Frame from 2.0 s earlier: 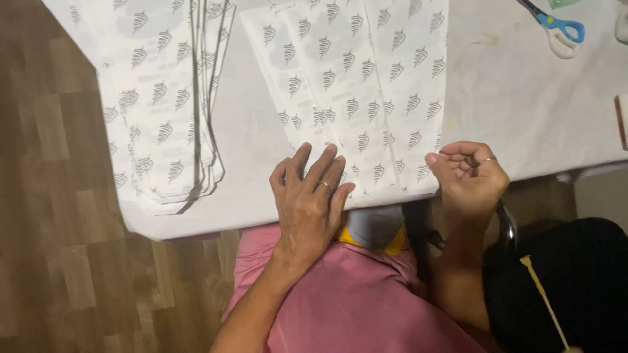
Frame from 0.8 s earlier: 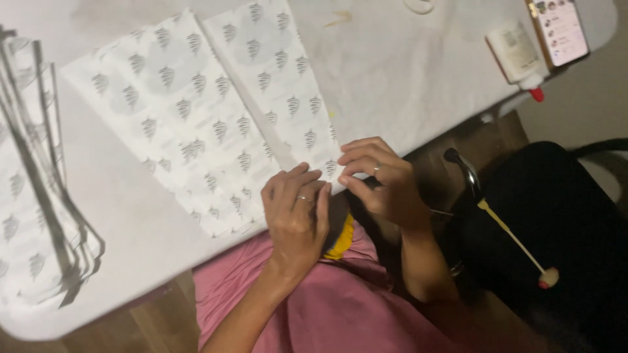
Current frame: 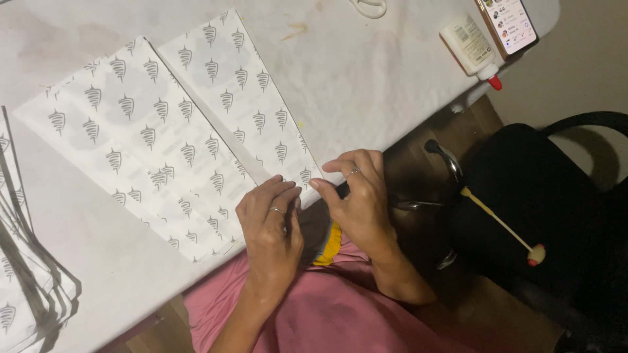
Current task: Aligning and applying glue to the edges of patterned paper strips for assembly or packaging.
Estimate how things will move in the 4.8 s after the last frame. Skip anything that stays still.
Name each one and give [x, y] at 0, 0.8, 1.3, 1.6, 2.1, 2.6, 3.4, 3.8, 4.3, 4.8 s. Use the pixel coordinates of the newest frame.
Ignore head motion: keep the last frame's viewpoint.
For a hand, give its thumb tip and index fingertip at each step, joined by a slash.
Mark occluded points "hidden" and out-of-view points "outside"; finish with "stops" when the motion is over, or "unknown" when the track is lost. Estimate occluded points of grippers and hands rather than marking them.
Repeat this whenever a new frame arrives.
patterned paper strip: [240, 103] [357, 46] [376, 40] [381, 50] stops
patterned paper strip: [172, 137] [172, 137] [172, 137] [172, 137] [172, 137] [217, 121] [317, 63] [321, 68] stops
left hand: [290, 198]/[298, 189] [283, 212]/[240, 190] [285, 203]/[277, 200] [282, 217]/[280, 210] [281, 214]/[272, 206] [307, 204]/[304, 200] [358, 155]/[356, 154] [362, 155]/[358, 144] [365, 153]/[359, 149] [369, 147]/[356, 145]
right hand: [313, 179]/[325, 169] [397, 111]/[407, 114] [417, 101]/[433, 97] [335, 170]/[338, 172] [319, 187]/[321, 185] [312, 188]/[315, 187] [379, 135]/[378, 133] [370, 151]/[370, 138] [371, 142]/[372, 141] [369, 140]/[376, 139]

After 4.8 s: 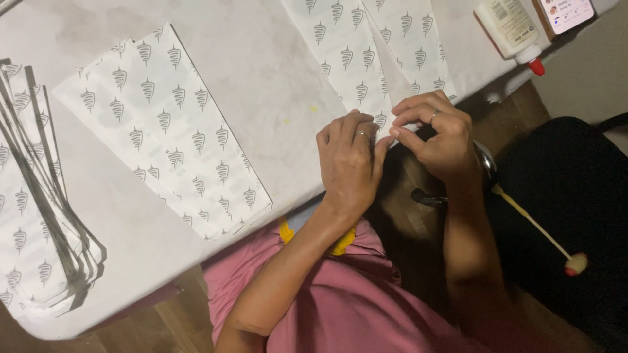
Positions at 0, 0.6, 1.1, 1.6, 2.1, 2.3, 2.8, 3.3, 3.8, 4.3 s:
patterned paper strip: [408, 34] [408, 34] [409, 26] [415, 24] stops
patterned paper strip: [341, 53] [338, 46] [344, 39] [356, 34] stops
left hand: [388, 134]/[375, 131] [376, 132]/[368, 106] [387, 131]/[373, 105] [379, 126]/[368, 102] [395, 128]/[370, 101] [400, 121]/[375, 97] [407, 122]/[380, 97] [296, 217]/[258, 177] [268, 214]/[253, 197] [270, 220]/[247, 193]
right hand: [390, 126]/[396, 125] [444, 87]/[463, 72] [436, 77]/[454, 74] [438, 74]/[452, 73] [475, 58]/[475, 58] [588, 29]/[587, 15] [589, 23]/[574, 0] [463, 108]/[456, 107] [296, 200]/[291, 185] [267, 204]/[262, 171]

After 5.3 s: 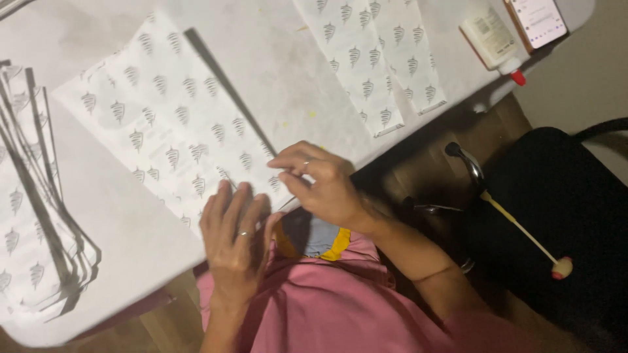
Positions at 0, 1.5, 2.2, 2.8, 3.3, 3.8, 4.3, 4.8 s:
patterned paper strip: [211, 116] [270, 89] [274, 86] [290, 84] [294, 77] [300, 73] stops
left hand: [279, 213]/[261, 199] [319, 173]/[316, 180] [316, 180]/[307, 155] [340, 165]/[320, 144] [347, 158]/[325, 139] [347, 158]/[327, 139] [347, 157]/[327, 138] [351, 160]/[331, 139]
right hand: [280, 169]/[269, 164] [331, 166]/[336, 166] [372, 128]/[390, 104] [374, 125]/[390, 108] [377, 126]/[398, 100] [379, 126]/[397, 100] [403, 110]/[401, 105] [399, 118]/[404, 108]

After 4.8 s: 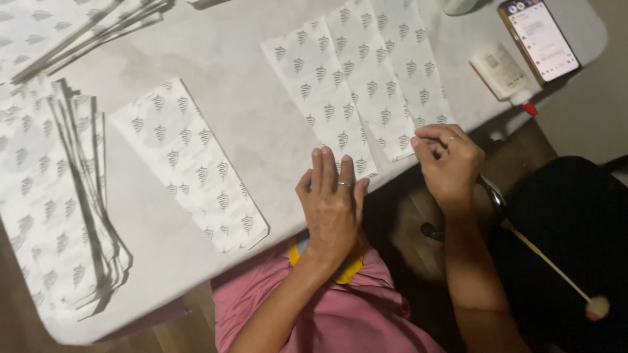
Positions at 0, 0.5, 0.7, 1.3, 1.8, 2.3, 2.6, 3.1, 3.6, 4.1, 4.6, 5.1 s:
patterned paper strip: [196, 162] [196, 162] [196, 162] [196, 162] [196, 162] [199, 155] [275, 114] [285, 115] [287, 113] [288, 110] stops
left hand: [367, 179]/[348, 159] [371, 175]/[353, 156] [374, 174]/[356, 154] [289, 218]/[256, 200] [257, 236]/[223, 215] [258, 236]/[224, 219] [283, 231]/[249, 212] [333, 202]/[329, 193] [331, 195]/[328, 195] [319, 197]/[322, 186] [340, 199]/[328, 182] [342, 189]/[339, 192]
right hand: [414, 141]/[419, 132] [416, 137]/[419, 131] [417, 135]/[420, 130] [359, 175]/[358, 176] [244, 219]/[250, 191] [257, 198]/[261, 197] [327, 174]/[332, 169] [351, 181]/[355, 177] [339, 189]/[338, 192] [348, 182]/[348, 185] [372, 173]/[381, 163] [371, 173]/[379, 159]

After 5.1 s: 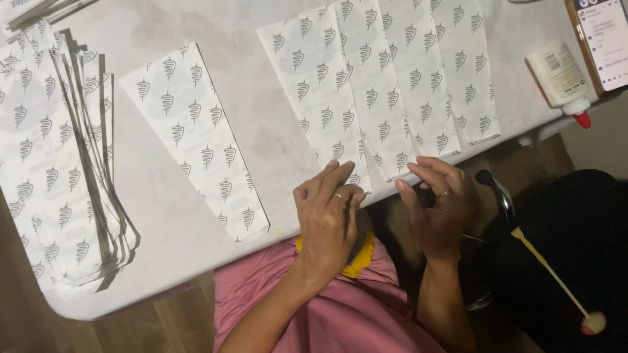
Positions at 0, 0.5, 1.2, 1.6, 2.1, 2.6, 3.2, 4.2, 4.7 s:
patterned paper strip: [316, 96] [306, 98] [315, 95] [310, 108] stops
patterned paper strip: [195, 137] [195, 137] [195, 137] [195, 137] [195, 137] [204, 143] [273, 120] stops
left hand: [364, 191]/[360, 193] [376, 186]/[369, 190] [370, 184]/[364, 187] [369, 184]/[366, 183] [315, 220]/[327, 207] [240, 223]/[217, 205] [306, 232]/[295, 214] [309, 213]/[304, 216] [297, 212]/[300, 211]
right hand: [398, 177]/[409, 162] [398, 178]/[408, 164] [399, 178]/[408, 165] [396, 178]/[409, 165] [372, 182]/[379, 178] [249, 223]/[260, 205] [319, 192]/[325, 186] [317, 208]/[318, 207] [320, 202]/[322, 203]

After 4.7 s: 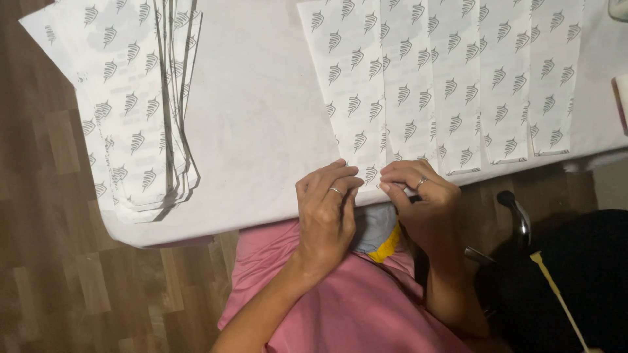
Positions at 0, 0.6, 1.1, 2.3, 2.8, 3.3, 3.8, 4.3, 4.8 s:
thin bunch of patterned paper strips: [130, 98] [130, 98] [130, 98] [130, 98] [130, 98] [118, 101] [234, 81] [248, 88] [250, 87]
left hand: [357, 186]/[361, 185] [358, 187]/[362, 181] [366, 190]/[367, 178] [358, 189]/[364, 190] [167, 148]/[129, 143] [141, 151]/[145, 154] [261, 153]/[259, 161] [279, 147]/[220, 123] [279, 115]/[209, 105]
right hand: [380, 181]/[382, 182] [386, 180]/[383, 179] [401, 178]/[404, 174] [379, 183]/[378, 179] [381, 180]/[379, 179] [382, 180]/[380, 180] [383, 179]/[380, 181] [381, 180]/[381, 180] [350, 186]/[352, 181]

